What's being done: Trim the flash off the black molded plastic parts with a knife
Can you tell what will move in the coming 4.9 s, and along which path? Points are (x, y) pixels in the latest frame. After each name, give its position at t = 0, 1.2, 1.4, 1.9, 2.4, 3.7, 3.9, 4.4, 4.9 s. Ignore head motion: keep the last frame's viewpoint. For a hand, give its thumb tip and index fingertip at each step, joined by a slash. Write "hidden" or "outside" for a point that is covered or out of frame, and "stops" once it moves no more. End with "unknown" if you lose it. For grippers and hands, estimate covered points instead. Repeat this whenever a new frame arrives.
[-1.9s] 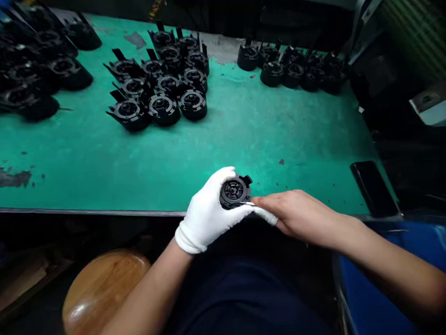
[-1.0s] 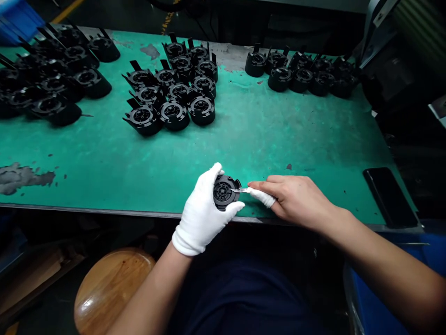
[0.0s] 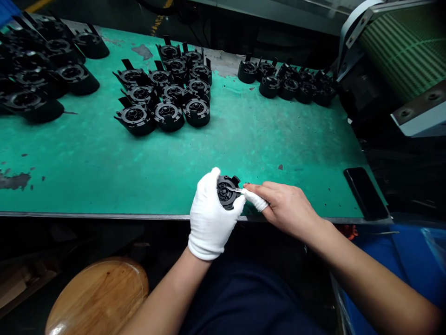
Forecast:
black molded plastic part: (227, 192) (225, 192) (227, 190) (230, 192) (230, 191) (225, 195) (219, 192) (219, 186) (221, 185)
small trimming knife: (242, 191) (250, 197) (249, 200) (245, 198) (246, 197) (304, 210) (291, 194) (243, 183) (249, 174)
left hand: (241, 195)/(217, 170) (240, 202)/(223, 169) (240, 203)/(229, 167) (239, 208)/(236, 170) (243, 206)/(233, 170) (238, 202)/(214, 175) (211, 203)/(202, 165) (238, 192)/(208, 164) (236, 192)/(211, 166)
right hand: (259, 199)/(245, 187) (270, 209)/(248, 198) (265, 210)/(242, 204) (262, 207)/(243, 203) (261, 209)/(249, 212) (312, 204)/(299, 223) (290, 194)/(278, 190) (251, 185)/(241, 183) (260, 176)/(247, 171)

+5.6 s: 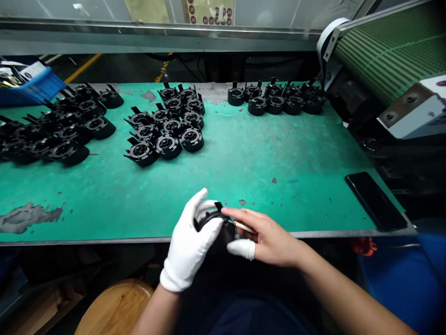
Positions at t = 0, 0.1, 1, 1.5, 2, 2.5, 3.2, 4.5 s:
black molded plastic part: (218, 230) (219, 240) (210, 241) (212, 241) (221, 252) (203, 251) (208, 242) (209, 247)
small trimming knife: (240, 225) (246, 233) (229, 243) (227, 238) (253, 234) (231, 235) (222, 242) (222, 245)
left hand: (217, 216)/(204, 192) (202, 220)/(207, 199) (212, 236)/(211, 229) (211, 238)/(212, 229) (201, 279)/(193, 220) (220, 257)/(201, 219) (219, 248)/(212, 233) (219, 253)/(219, 248)
right hand: (233, 251)/(222, 214) (229, 264)/(222, 226) (235, 245)/(227, 262) (231, 243)/(242, 259) (234, 245)/(229, 232) (230, 247)/(223, 253) (230, 246)/(222, 260) (230, 251)/(232, 266)

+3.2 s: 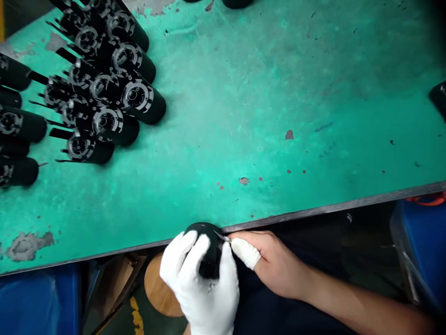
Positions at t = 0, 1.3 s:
left hand: (223, 247)/(207, 241) (226, 249)/(221, 254)
right hand: (236, 244)/(229, 261) (238, 247)/(243, 262)

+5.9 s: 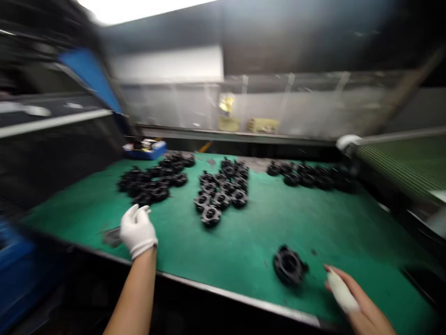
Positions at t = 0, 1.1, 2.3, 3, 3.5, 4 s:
black molded plastic part: (289, 266) (290, 271) (266, 262) (264, 260) (272, 267) (273, 266)
small trimming knife: (330, 272) (331, 259) (316, 269) (306, 224) (286, 267) (284, 267)
left hand: (152, 208)/(146, 203) (286, 269)/(291, 243) (259, 264)/(243, 226) (277, 279)/(258, 238) (284, 288)/(266, 240) (288, 279)/(269, 246)
right hand: (329, 278)/(321, 266) (349, 272)/(332, 260) (332, 285)/(312, 268) (322, 235)/(307, 226) (302, 275)/(287, 265) (309, 278)/(286, 265)

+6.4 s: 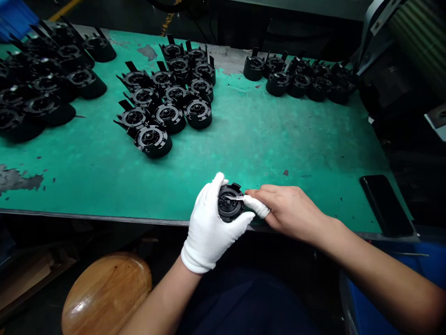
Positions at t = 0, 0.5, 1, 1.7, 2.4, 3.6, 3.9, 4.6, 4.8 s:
small trimming knife: (241, 197) (240, 202) (245, 204) (245, 205) (246, 207) (250, 194) (246, 191) (253, 204) (251, 201)
left hand: (248, 213)/(221, 176) (248, 213)/(221, 177) (252, 218)/(221, 177) (253, 219)/(222, 177) (253, 220)/(223, 180) (249, 216)/(223, 181) stops
right hand: (264, 207)/(247, 198) (263, 209)/(251, 202) (270, 219)/(257, 218) (267, 221)/(255, 222) (270, 217)/(266, 222) (263, 198)/(253, 194) (262, 192)/(251, 190) (266, 208)/(259, 208) (273, 211)/(258, 204)

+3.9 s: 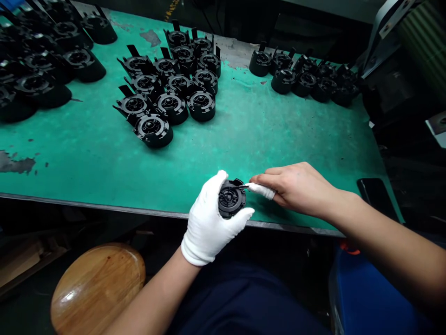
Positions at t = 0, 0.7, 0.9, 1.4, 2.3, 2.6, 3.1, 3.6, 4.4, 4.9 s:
black molded plastic part: (231, 198) (231, 198) (230, 197) (231, 198) (239, 195) (239, 195) (238, 196) (240, 193) stops
small trimming knife: (246, 186) (252, 199) (250, 196) (250, 204) (259, 192) (259, 210) (253, 208) (260, 175) (262, 201) (258, 212)
left hand: (248, 211)/(224, 176) (248, 211)/(222, 172) (248, 210)/(223, 172) (251, 209)/(222, 172) (257, 213)/(229, 170) (257, 211)/(234, 176) (258, 210)/(230, 175) (251, 239)/(224, 200) (253, 209)/(234, 172) (260, 212)/(234, 178)
right hand: (262, 188)/(251, 185) (265, 203)/(257, 203) (272, 207)/(257, 199) (268, 221)/(249, 210) (273, 201)/(258, 195) (285, 219)/(265, 215) (270, 225)/(251, 218) (271, 192)/(257, 181) (281, 217)/(264, 212) (273, 230)/(257, 221)

